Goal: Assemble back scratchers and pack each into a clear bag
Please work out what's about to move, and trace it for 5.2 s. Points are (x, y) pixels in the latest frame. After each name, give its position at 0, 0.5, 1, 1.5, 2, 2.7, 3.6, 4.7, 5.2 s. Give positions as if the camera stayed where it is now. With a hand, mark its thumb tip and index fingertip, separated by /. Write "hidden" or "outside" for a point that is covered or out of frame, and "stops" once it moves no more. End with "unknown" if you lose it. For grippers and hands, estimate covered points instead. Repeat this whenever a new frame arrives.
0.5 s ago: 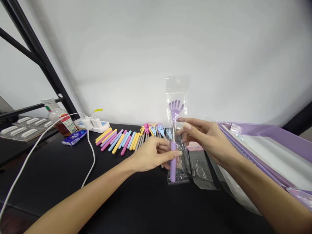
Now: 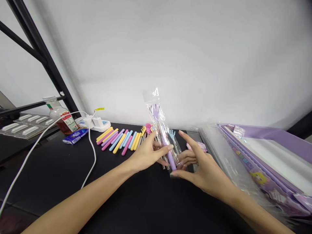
purple back scratcher: (164, 137) (165, 138) (161, 137) (165, 141) (166, 135) (167, 157) (173, 166) (179, 178) (179, 178)
clear plastic bag: (164, 133) (166, 137) (161, 138) (164, 139) (164, 132) (167, 155) (174, 166) (183, 183) (180, 184)
left hand: (176, 146)/(166, 131) (176, 148)/(170, 138) (171, 145)/(164, 138) (174, 148)/(171, 141) (177, 153)/(173, 142) (169, 135)/(171, 139) (161, 139)/(154, 121) (174, 148)/(174, 147) (195, 151)/(193, 148)
right hand: (174, 173)/(180, 132) (175, 174)/(172, 148) (187, 171)/(174, 166) (178, 176)/(179, 176) (173, 172)/(177, 162) (184, 190)/(182, 181) (194, 199)/(199, 189) (197, 153)/(209, 152) (197, 152)/(208, 153)

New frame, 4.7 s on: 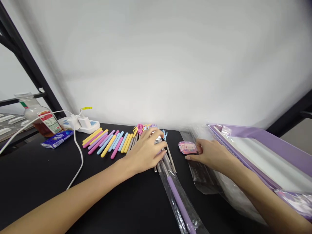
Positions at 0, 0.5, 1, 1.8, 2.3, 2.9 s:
single pink label: hidden hidden hidden hidden (182, 140) (162, 135)
left hand: (166, 149)/(166, 149) (186, 152)/(184, 149) (183, 148)/(192, 147) (185, 150)/(188, 149) (181, 140)/(179, 143) (154, 132)/(155, 132)
right hand: (189, 154)/(200, 152) (188, 153)/(199, 153) (194, 151)/(191, 147) (193, 149)/(194, 148) (196, 155)/(193, 146) (165, 132)/(166, 136)

